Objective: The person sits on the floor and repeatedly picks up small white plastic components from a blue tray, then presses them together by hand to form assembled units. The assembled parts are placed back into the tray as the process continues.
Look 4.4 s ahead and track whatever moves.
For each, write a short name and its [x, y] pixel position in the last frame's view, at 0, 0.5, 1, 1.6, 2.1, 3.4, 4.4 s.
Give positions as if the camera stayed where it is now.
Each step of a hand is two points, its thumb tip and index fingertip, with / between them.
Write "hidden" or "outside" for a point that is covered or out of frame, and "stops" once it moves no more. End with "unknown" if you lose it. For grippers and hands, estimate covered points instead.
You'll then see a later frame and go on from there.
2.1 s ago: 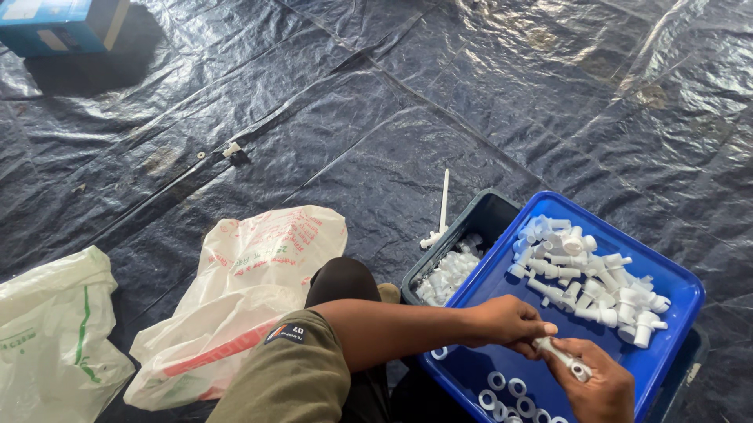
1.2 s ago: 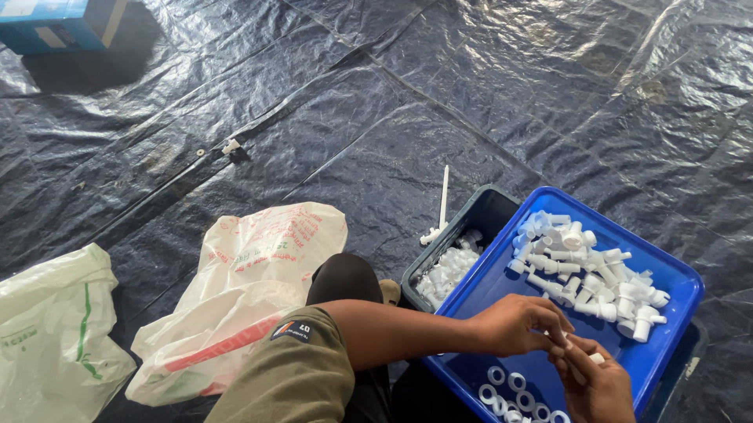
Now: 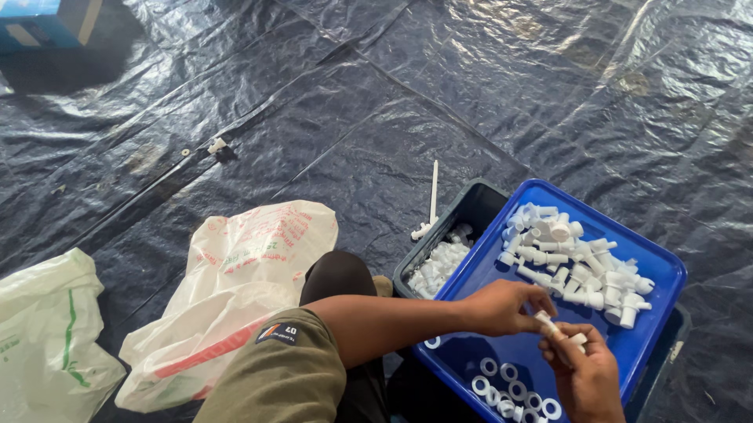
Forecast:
white plastic tap body: [565, 336] [557, 337] [553, 326] [559, 336] [558, 331] [545, 328] [563, 332]
white plastic ring nut: [544, 320] [536, 326] [535, 310] [540, 317] [537, 313] [530, 308] [549, 310]
left hand: [546, 333]/[552, 314] [549, 319]/[534, 324] [549, 304]/[538, 298] [542, 327]/[557, 310] [534, 321]/[551, 308] [445, 161]/[460, 214] [549, 323]/[559, 302]

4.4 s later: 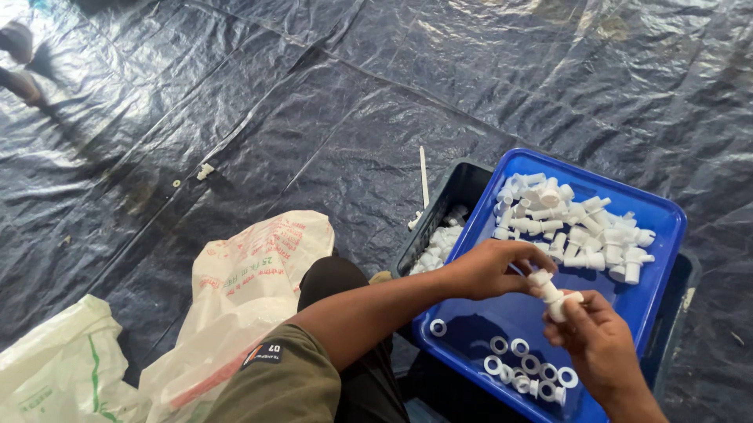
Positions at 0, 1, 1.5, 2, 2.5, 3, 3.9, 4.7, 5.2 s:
white plastic tap body: [587, 255] [587, 255] [587, 255] [601, 276] [614, 295] [538, 292] [550, 307] [570, 314] [569, 311]
white plastic ring nut: [438, 328] [438, 328] [438, 328] [438, 328] hidden hidden [522, 293] [533, 294] [540, 294]
left hand: [539, 294]/[547, 270] [535, 298]/[554, 273] [544, 300]/[559, 285] [436, 225]/[434, 212] [464, 312]/[462, 312] [467, 316]/[466, 314] [535, 282]/[536, 283] [545, 307]/[546, 299] [540, 302]/[544, 291]
right hand: [567, 302]/[559, 298] [575, 301]/[548, 299] [568, 291]/[543, 287] [575, 276]/[584, 247] [583, 307]/[581, 296] [548, 296]/[556, 275] [538, 311]/[544, 287] [569, 299]/[560, 300] [560, 305]/[557, 299]

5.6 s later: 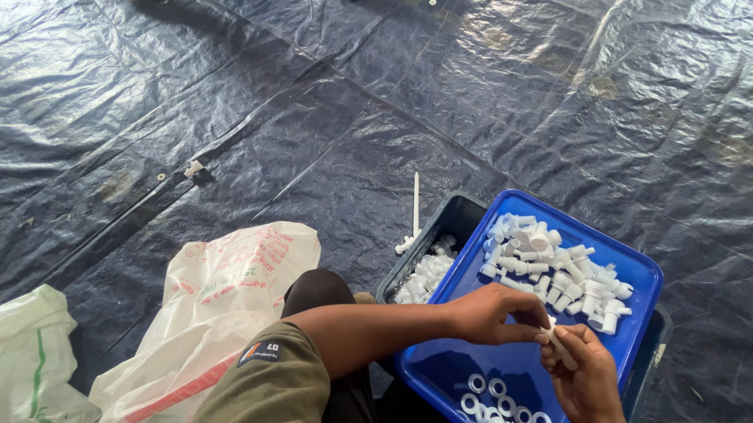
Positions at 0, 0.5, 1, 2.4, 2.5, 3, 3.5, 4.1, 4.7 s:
white plastic tap body: [562, 348] [554, 343] [549, 340] [537, 325] [526, 327] [535, 322] [549, 336] [551, 342] [555, 329]
white plastic ring nut: [548, 325] [533, 323] [529, 326] hidden hidden [539, 319] [546, 323] [550, 329] [541, 311]
left hand: [539, 342]/[541, 329] [530, 327]/[532, 318] [536, 317]/[525, 315] [525, 327]/[525, 308] [516, 317]/[512, 322] [514, 310]/[517, 312] [529, 337]/[534, 321] [548, 336]/[549, 330] [536, 332]/[541, 312]
right hand: [563, 331]/[558, 331] [540, 336]/[542, 335] [544, 334]/[544, 335] [541, 326]/[542, 321] [546, 326]/[541, 320] [574, 318]/[564, 329] [580, 326]/[564, 334] [576, 326]/[559, 338] [584, 331]/[560, 326]

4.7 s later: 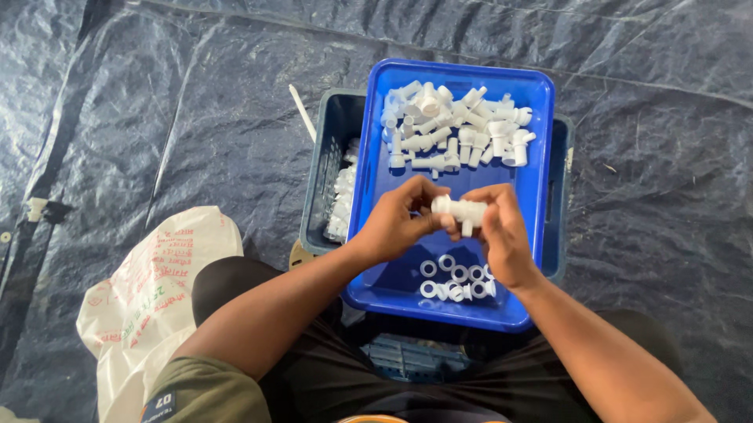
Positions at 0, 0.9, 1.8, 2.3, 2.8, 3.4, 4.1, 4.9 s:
white plastic tap body: [452, 154] [452, 154] [455, 185] [457, 202] [451, 200] [455, 205] [455, 205] [456, 211]
white plastic ring nut: [428, 268] [428, 268] [426, 226] [425, 199] [426, 194] [427, 195] [427, 196] [424, 204]
left hand: [450, 224]/[449, 201] [333, 177]/[332, 173] [417, 271]/[421, 269] [423, 207]/[430, 193] [423, 194]/[432, 185] [425, 210]/[429, 197] [424, 183]/[432, 186] [431, 192]/[430, 183]
right hand: [489, 204]/[470, 206] [459, 200]/[455, 165] [457, 206]/[447, 194] [460, 204]/[459, 192] [450, 209]/[458, 194] [449, 205]/[449, 198] [445, 208]/[448, 199] [445, 216]/[451, 202]

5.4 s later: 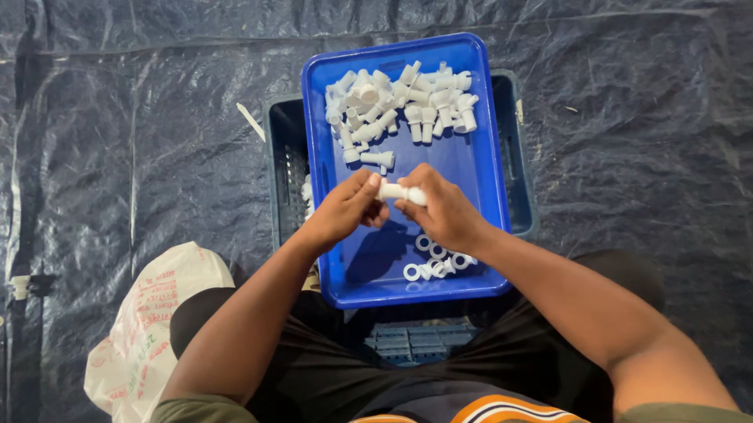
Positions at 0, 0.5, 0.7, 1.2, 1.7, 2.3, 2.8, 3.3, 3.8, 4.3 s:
white plastic tap body: [404, 193] [407, 195] [407, 195] [417, 191] [404, 192] [403, 196] [407, 194] [412, 189] stops
white plastic ring nut: [381, 188] [384, 191] [381, 193] [392, 192] [381, 187] [381, 194] [382, 191] [389, 191] [394, 181] [393, 188]
left hand: [377, 180]/[384, 191] [381, 183]/[386, 179] [386, 194]/[386, 186] [386, 192]/[383, 185] [375, 178]/[381, 183] [385, 184]/[379, 182] [390, 191]/[387, 186] [396, 196]/[386, 182] [388, 187]/[385, 182] [397, 203]/[389, 182]
right hand: [401, 203]/[410, 184] [402, 202]/[410, 187] [404, 195]/[409, 187] [405, 190]/[412, 181] [396, 201]/[405, 176] [396, 201]/[408, 178] [401, 196]/[408, 182] [406, 192]/[410, 182] [410, 188]/[415, 177] [415, 185]/[410, 180]

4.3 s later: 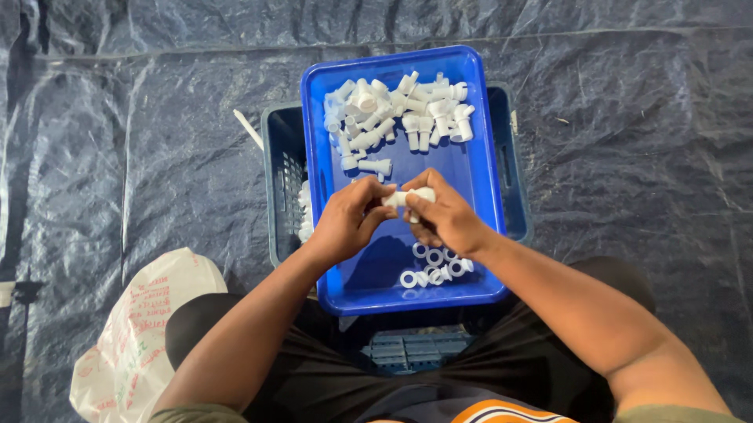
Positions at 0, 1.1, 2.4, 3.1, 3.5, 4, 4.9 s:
white plastic tap body: [412, 199] [412, 209] [358, 203] hidden hidden hidden hidden
white plastic tap body: [375, 166] [375, 166] [375, 166] [375, 166] [392, 195] [417, 197] [413, 209]
white plastic ring nut: [408, 278] [408, 278] [408, 278] [408, 278] [408, 278] [396, 264] [395, 205]
left hand: [394, 214]/[386, 194] [402, 220]/[399, 198] [355, 224]/[342, 202] [379, 253]/[379, 224] [403, 272]/[418, 266] [395, 263]/[392, 255] [388, 202]/[394, 189]
right hand: [412, 197]/[406, 192] [418, 191]/[413, 205] [412, 202]/[418, 192] [406, 197]/[382, 170] [405, 198]/[401, 194] [424, 212]/[420, 188] [418, 228]/[414, 198]

